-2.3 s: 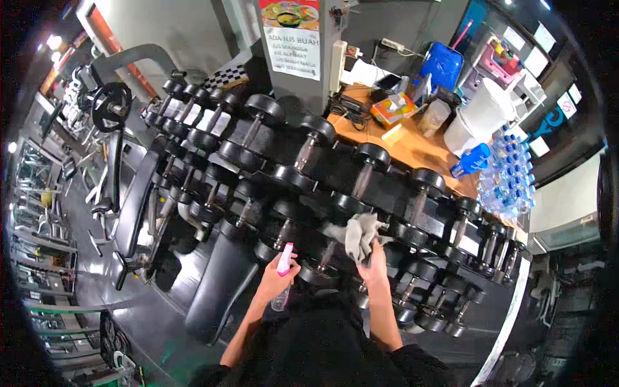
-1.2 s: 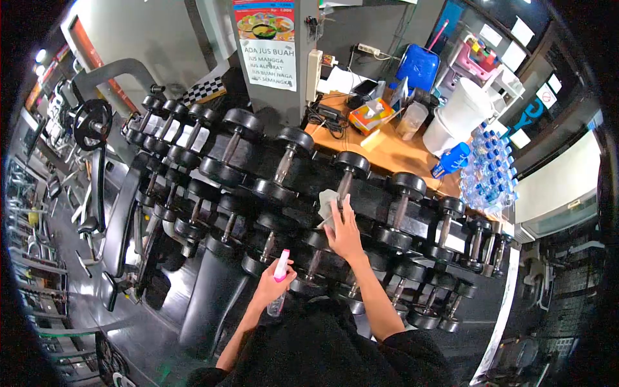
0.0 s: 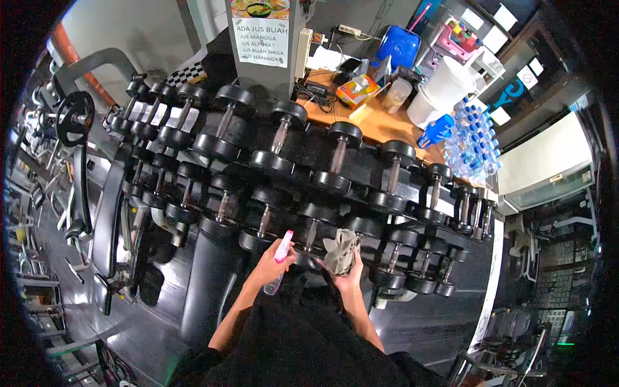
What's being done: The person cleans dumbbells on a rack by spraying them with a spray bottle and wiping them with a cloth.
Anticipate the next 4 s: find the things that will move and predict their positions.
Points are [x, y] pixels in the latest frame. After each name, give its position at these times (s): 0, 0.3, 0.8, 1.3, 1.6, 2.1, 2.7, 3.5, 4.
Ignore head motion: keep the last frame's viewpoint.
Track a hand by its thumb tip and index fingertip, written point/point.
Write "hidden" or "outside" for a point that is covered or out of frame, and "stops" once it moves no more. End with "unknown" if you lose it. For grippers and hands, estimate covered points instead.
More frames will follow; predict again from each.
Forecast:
clear spray bottle with pink and white nozzle: [279, 262] [274, 265] [295, 244] [302, 247] [289, 252] [294, 259] [294, 266] [292, 263] [290, 269]
gray cleaning cloth: [340, 252] [337, 262] [337, 264] [338, 211] [305, 204] [340, 214] hidden hidden [317, 210]
left hand: [295, 255]/[294, 242] [289, 259]/[288, 248] [311, 235]/[308, 232] [316, 242]/[313, 239] [302, 247]/[300, 243] [308, 255]/[306, 250] [305, 263]/[303, 257] [304, 261]/[301, 254] [300, 267]/[299, 259]
right hand: [357, 246]/[345, 237] [352, 257]/[342, 247] [350, 261]/[342, 254] [331, 218]/[336, 213] [294, 209]/[293, 203] [334, 214]/[340, 210] [335, 203]/[336, 201] [323, 194]/[320, 192] [323, 221]/[316, 212]

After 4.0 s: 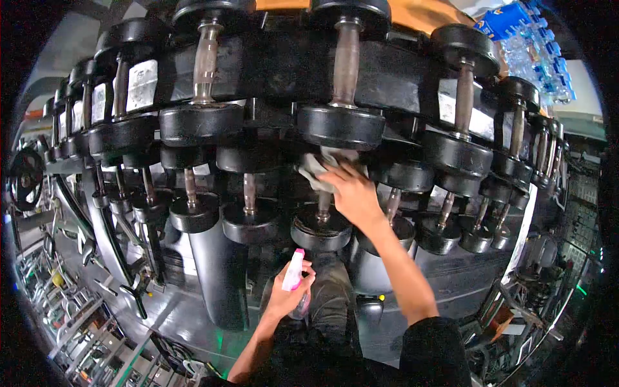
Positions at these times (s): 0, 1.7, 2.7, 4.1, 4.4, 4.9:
clear spray bottle with pink and white nozzle: [295, 282] [247, 308] [273, 329] [305, 298] [291, 306] [287, 308]
gray cleaning cloth: [324, 168] [361, 197] [372, 325] [341, 217] [290, 197] [349, 215]
left hand: [311, 275]/[307, 260] [263, 305]/[260, 291] [291, 319]/[290, 308] [319, 282]/[316, 278] [302, 293]/[299, 288] [297, 293]/[294, 289]
right hand: [338, 186]/[323, 174] [380, 191]/[372, 190] [395, 324]/[385, 312] [332, 208]/[330, 200] [280, 207]/[286, 203] [348, 207]/[349, 203]

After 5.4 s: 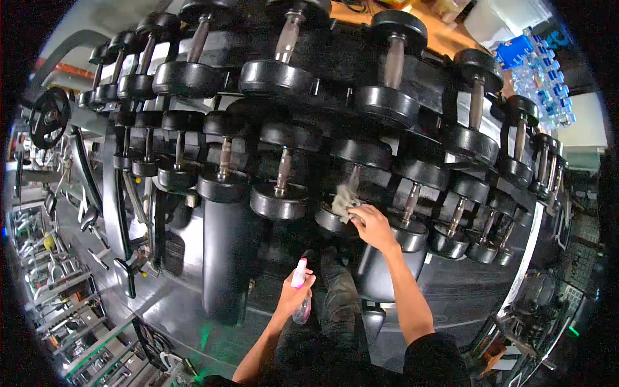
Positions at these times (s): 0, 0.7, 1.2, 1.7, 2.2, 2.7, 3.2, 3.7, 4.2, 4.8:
clear spray bottle with pink and white nozzle: [300, 287] [300, 288] [295, 287] [303, 288] [302, 289] [303, 290] [301, 289] [300, 294] [311, 299] [293, 307]
gray cleaning cloth: [344, 202] [344, 208] [327, 210] [326, 214] [375, 214] [317, 211] [362, 205] [339, 236] [346, 243] [335, 246]
left hand: [313, 274]/[310, 270] [314, 276]/[311, 271] [308, 276]/[305, 271] [317, 277]/[315, 271] [317, 277]/[314, 272] [318, 278]/[315, 274] [317, 279]/[314, 272] [313, 283]/[311, 277] [326, 291]/[323, 285] [307, 304]/[306, 297]
right hand: [353, 217]/[351, 209] [357, 213]/[352, 207] [324, 228]/[319, 222] [321, 231]/[317, 224] [369, 227]/[373, 216] [306, 219]/[308, 216] [360, 226]/[364, 214] [357, 219]/[350, 211] [359, 233]/[350, 226] [349, 240]/[339, 235]

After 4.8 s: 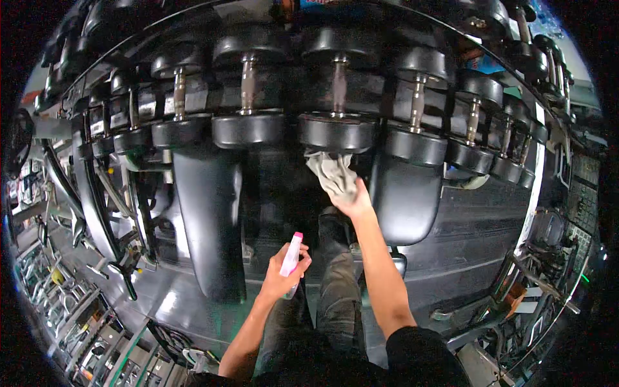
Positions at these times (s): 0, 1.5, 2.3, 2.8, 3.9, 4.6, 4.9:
clear spray bottle with pink and white nozzle: [289, 265] outside outside [319, 373] hidden hidden hidden
gray cleaning cloth: [332, 174] outside outside [546, 307] hidden [542, 23] hidden
left hand: [308, 257]/[304, 247] outside outside [385, 359]/[388, 330] unknown
right hand: [348, 163]/[334, 158] outside outside/[525, 352] [572, 314]/[570, 251] unknown

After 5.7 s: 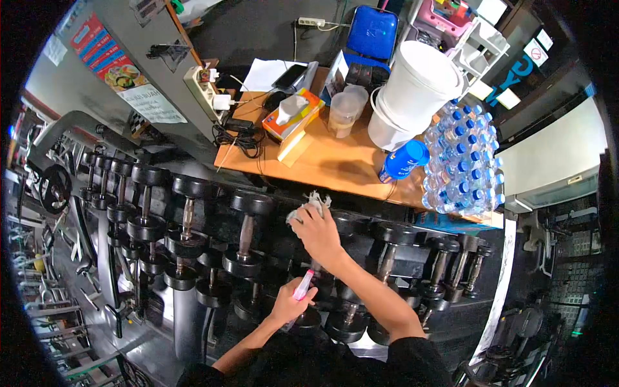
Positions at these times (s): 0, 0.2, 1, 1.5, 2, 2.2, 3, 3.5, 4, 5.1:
clear spray bottle with pink and white nozzle: [297, 298] [296, 297] [297, 298] [299, 297] [296, 297] [296, 300] [258, 311] [284, 307] [280, 319] [267, 330]
gray cleaning cloth: [310, 208] [332, 222] [334, 202] [310, 202] [344, 238] [338, 252] [301, 224] [379, 278] [307, 255] [333, 278]
left hand: [315, 288]/[312, 285] [313, 286]/[312, 282] [315, 289]/[314, 283] [315, 289]/[311, 282] [314, 288]/[312, 282] [314, 291]/[312, 285] [274, 305]/[273, 298] [304, 298]/[302, 293] [298, 312]/[295, 306] [282, 319]/[280, 313]
right hand: [305, 227]/[299, 221] [338, 238]/[334, 228] [337, 199]/[334, 193] [314, 200]/[309, 197] [345, 249]/[345, 238] [351, 241]/[343, 236] [317, 225]/[311, 213] [399, 279]/[394, 262] [313, 266]/[307, 257] [335, 279]/[334, 267]

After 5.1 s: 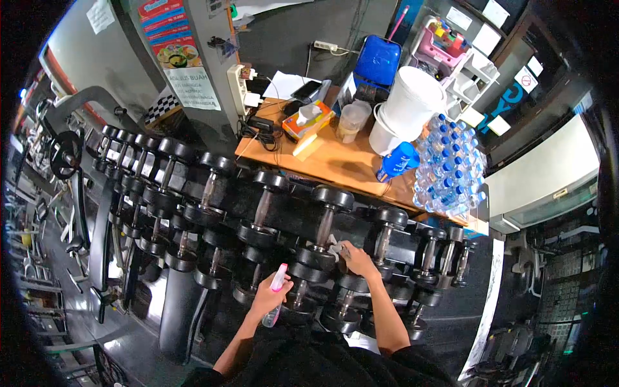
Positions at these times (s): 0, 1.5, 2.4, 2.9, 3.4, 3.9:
clear spray bottle with pink and white nozzle: [275, 293] [271, 293] [269, 296] [274, 300] [255, 283] [240, 288]
gray cleaning cloth: [338, 250] [308, 243] [318, 261] [315, 277] [302, 279] [307, 283]
left hand: [291, 281]/[289, 277] [285, 281]/[283, 276] [283, 283]/[280, 279] [289, 291]/[287, 285] [273, 280]/[274, 273] [257, 285]/[258, 279]
right hand: [339, 250]/[339, 241] [313, 256]/[311, 246] [329, 280]/[326, 268] [326, 266]/[322, 262] [312, 271]/[307, 266] [311, 281]/[308, 273]

